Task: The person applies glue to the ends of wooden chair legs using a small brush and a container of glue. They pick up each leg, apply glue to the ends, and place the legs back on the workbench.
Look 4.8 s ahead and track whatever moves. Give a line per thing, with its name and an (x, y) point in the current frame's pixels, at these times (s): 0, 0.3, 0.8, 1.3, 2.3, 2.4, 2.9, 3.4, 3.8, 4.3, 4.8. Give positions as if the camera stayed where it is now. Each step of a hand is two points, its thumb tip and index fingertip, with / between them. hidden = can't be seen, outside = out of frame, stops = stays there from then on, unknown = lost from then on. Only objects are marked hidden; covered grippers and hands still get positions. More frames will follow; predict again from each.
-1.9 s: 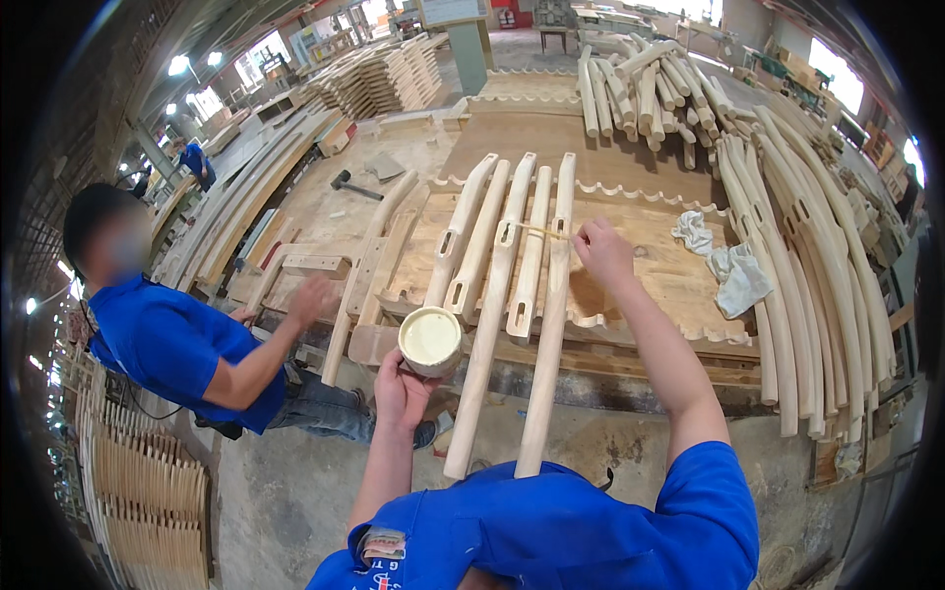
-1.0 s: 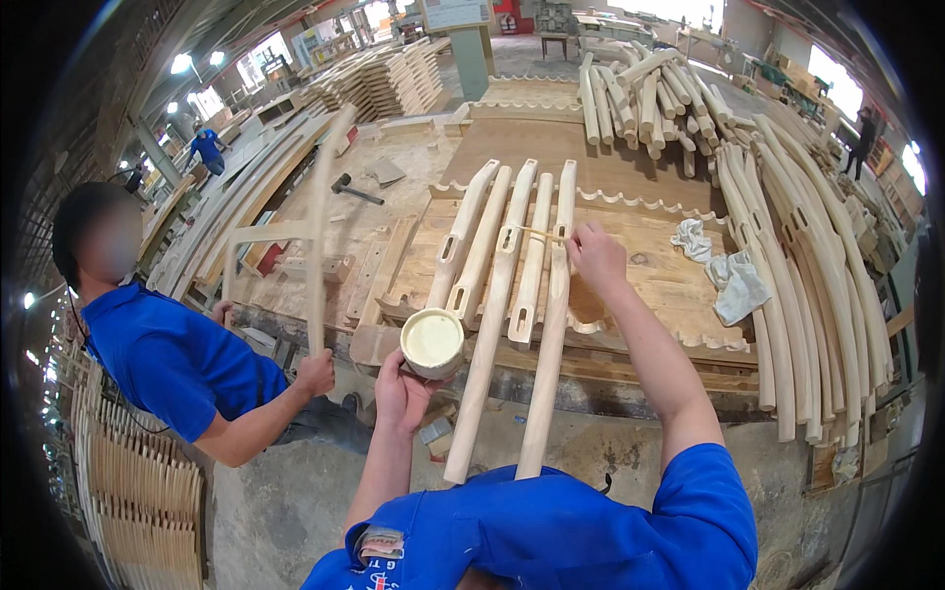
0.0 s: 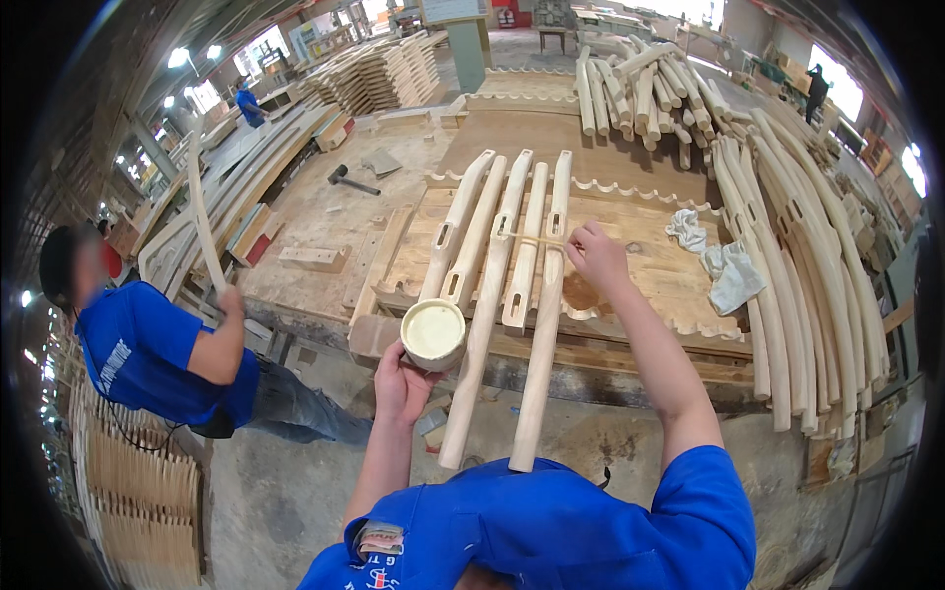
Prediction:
round glue container: (433, 333) (450, 334) (480, 341) (491, 341) (456, 354) (452, 355) stops
thin wooden glue brush: (540, 239) (516, 286) (516, 324) (537, 352) (557, 297) (552, 306) (556, 297) (557, 311) (553, 311) (551, 319) (552, 324)
left hand: (400, 341)/(424, 326) (413, 344)/(436, 330) (438, 347)/(462, 337) (449, 347)/(472, 335) (419, 364)/(442, 347) (416, 365)/(440, 349) stops
right hand: (569, 245)/(576, 245) (560, 279)/(566, 276) (568, 312)/(572, 300) (584, 347)/(588, 351) (591, 304)/(596, 302) (591, 308)/(595, 307) (591, 304)/(597, 304) (596, 316)/(599, 316) (588, 317)/(592, 317) (588, 324)/(591, 321) (588, 333)/(592, 332)

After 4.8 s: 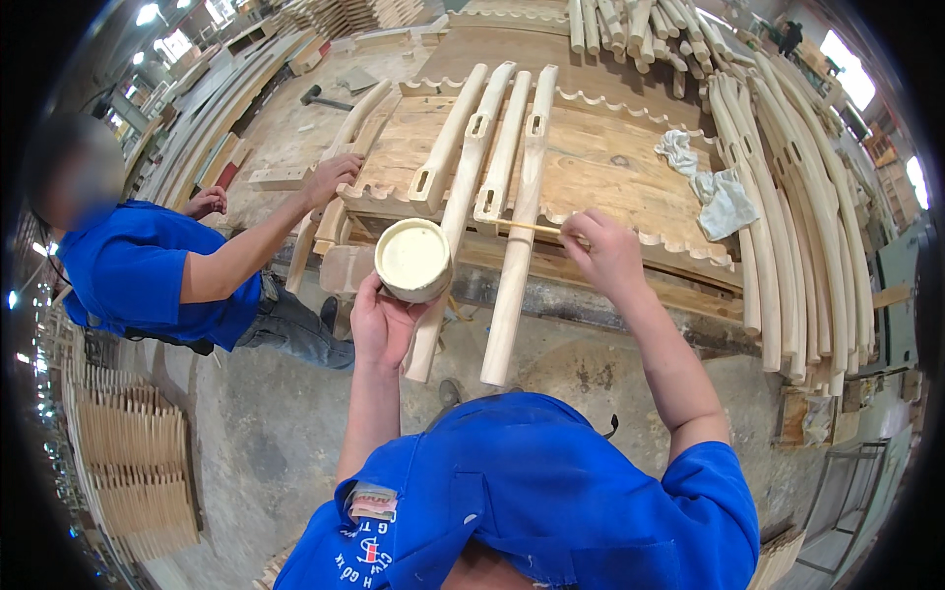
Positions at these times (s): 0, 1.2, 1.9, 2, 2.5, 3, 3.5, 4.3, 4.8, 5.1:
round glue container: (413, 260) (434, 254) (445, 260) (455, 253) (464, 248) (474, 224) (486, 206) (409, 256) stops
thin wooden glue brush: (529, 226) (528, 198) (484, 219) (486, 228) (485, 229) (521, 203) (560, 149) (566, 125) (572, 124) (574, 125)
left hand: (375, 275)/(399, 254) (394, 266)/(420, 250) (400, 263)/(428, 250) (410, 256)/(440, 245) (417, 251)/(445, 239) (428, 232)/(457, 220) (443, 212)/(469, 205) (374, 266)/(399, 249) stops
right hand: (568, 237)/(573, 236) (568, 204)/(569, 204) (555, 199)/(555, 198) (543, 202)/(545, 199) (540, 204)/(544, 199) (576, 210)/(577, 207) (597, 161)/(594, 164) (590, 121)/(592, 125) (599, 121)/(601, 124) (600, 126)/(602, 130)

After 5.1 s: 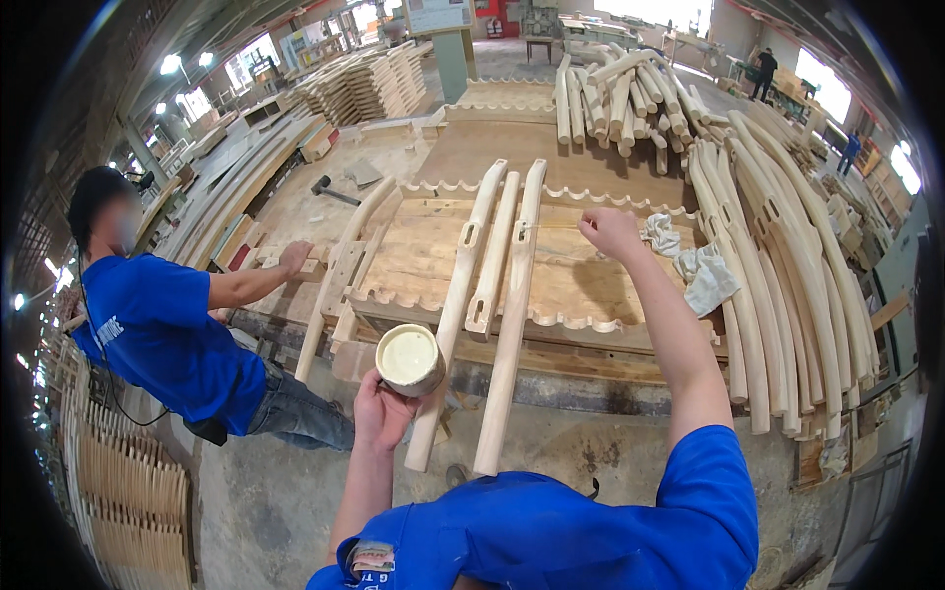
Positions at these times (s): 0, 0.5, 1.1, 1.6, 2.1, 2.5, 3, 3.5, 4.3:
round glue container: (409, 360) (412, 360) (412, 371) (404, 370) (404, 371) (385, 366) (365, 359) (370, 363) (374, 369)
thin wooden glue brush: (560, 224) (541, 215) (522, 213) (549, 212) (518, 214) (550, 211) (559, 223) (555, 227) (556, 238)
left hand: (379, 368)/(402, 352) (381, 370)/(404, 353) (381, 380)/(403, 362) (372, 379)/(393, 360) (373, 377)/(397, 361) (357, 374)/(380, 359) (335, 369)/(358, 352) (340, 373)/(362, 356) (346, 382)/(369, 365)
right hand: (583, 223)/(586, 226) (562, 199)/(564, 200) (528, 193)/(528, 195) (574, 191)/(578, 192) (513, 189)/(521, 195) (569, 189)/(579, 188) (577, 225)/(588, 230) (578, 230)/(587, 230) (578, 239)/(587, 237)

